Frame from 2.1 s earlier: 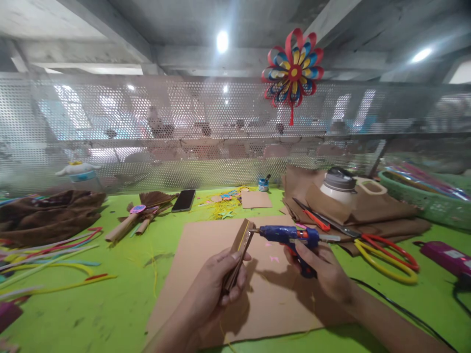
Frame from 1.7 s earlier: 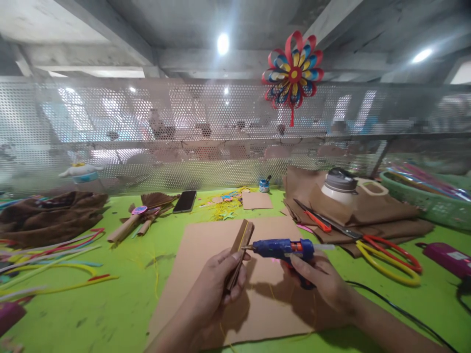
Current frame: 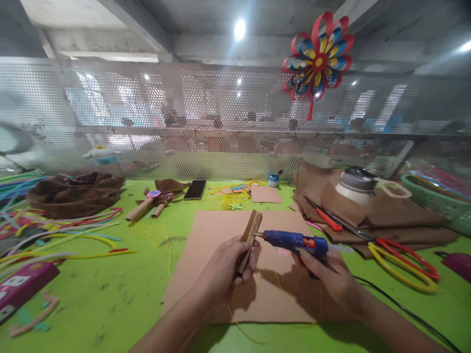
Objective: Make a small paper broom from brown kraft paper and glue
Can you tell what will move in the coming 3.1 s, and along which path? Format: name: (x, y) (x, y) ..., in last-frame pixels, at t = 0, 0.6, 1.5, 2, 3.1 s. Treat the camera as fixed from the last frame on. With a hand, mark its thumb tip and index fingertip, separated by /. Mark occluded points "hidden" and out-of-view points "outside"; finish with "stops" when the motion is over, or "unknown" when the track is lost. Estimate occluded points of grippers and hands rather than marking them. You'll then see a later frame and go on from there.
blue hot glue gun: (299, 244) (300, 247) (300, 243) (302, 244) (306, 255)
right hand: (300, 256)/(295, 263) (301, 261)/(295, 253) (302, 250)/(295, 260) (303, 252)/(301, 265) (305, 267)/(297, 259)

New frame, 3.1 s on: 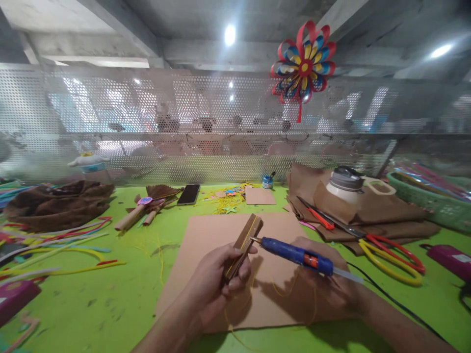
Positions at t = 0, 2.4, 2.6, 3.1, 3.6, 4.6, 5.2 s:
folded brown paper broom with yellow string: (243, 246) (252, 248) (252, 251) (255, 252) stops
blue hot glue gun: (299, 257) (281, 223) stops
left hand: (241, 252)/(254, 253) (252, 263)/(260, 261) (253, 270)/(257, 268) (259, 253)/(259, 265) (259, 257)/(258, 268) (259, 262)/(256, 269) (260, 258)/(257, 268)
right hand: (299, 269)/(291, 262) (256, 240)/(261, 213) (258, 239)/(260, 218) (256, 241)/(258, 225) (263, 234)/(262, 227) (267, 233)/(264, 226) (259, 241)/(261, 224)

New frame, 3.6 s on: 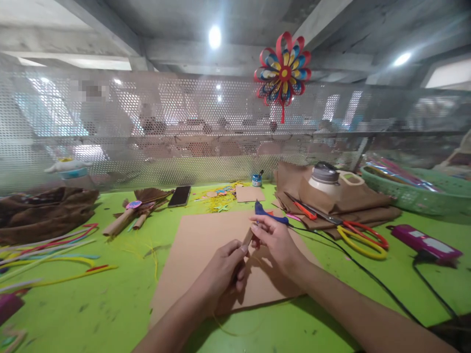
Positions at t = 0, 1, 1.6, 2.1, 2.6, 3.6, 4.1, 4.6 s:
folded brown paper broom with yellow string: (245, 244) (247, 244) (247, 245) (245, 244) (246, 245) (234, 239) (248, 250) (248, 256)
left hand: (249, 248)/(248, 258) (250, 252)/(246, 259) (250, 248)/(248, 258) (248, 248)/(246, 258) (250, 245)/(247, 258) (234, 239)/(242, 242) (250, 247)/(260, 252) (251, 249)/(253, 251)
right hand: (251, 226)/(251, 220) (255, 225)/(253, 220) (248, 233)/(250, 218) (254, 224)/(249, 222) (250, 230)/(251, 220) (258, 218)/(260, 234) (248, 233)/(249, 242) (248, 237)/(253, 247)

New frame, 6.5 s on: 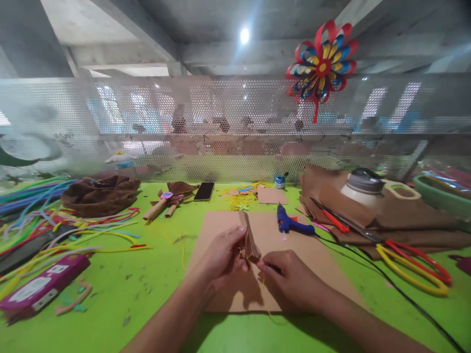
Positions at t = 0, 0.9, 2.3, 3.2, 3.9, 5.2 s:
folded brown paper broom with yellow string: (249, 236) (245, 234) (255, 249) (258, 252) stops
blue hot glue gun: (291, 225) hidden (301, 247) (301, 243) (301, 249) (300, 243)
left hand: (250, 230)/(253, 240) (244, 228)/(250, 237) (257, 238)/(261, 249) (260, 242)/(259, 250) stops

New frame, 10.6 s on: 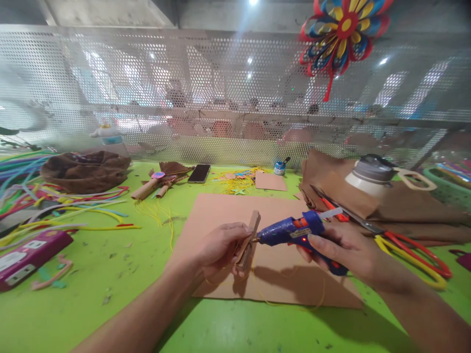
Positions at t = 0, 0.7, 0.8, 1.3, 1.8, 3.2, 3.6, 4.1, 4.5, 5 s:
blue hot glue gun: (297, 230) (298, 231) (297, 229) (298, 230) (297, 238) (296, 234) (293, 240) (294, 235) (297, 235) (297, 229)
right hand: (307, 241)/(307, 260) (308, 242)/(308, 261) (308, 240)/(307, 260) (307, 242)/(308, 262) (310, 249)/(307, 269) (309, 245)/(305, 266) (306, 251)/(302, 270) (306, 246)/(303, 265) (313, 246)/(303, 265) (309, 239)/(305, 257)

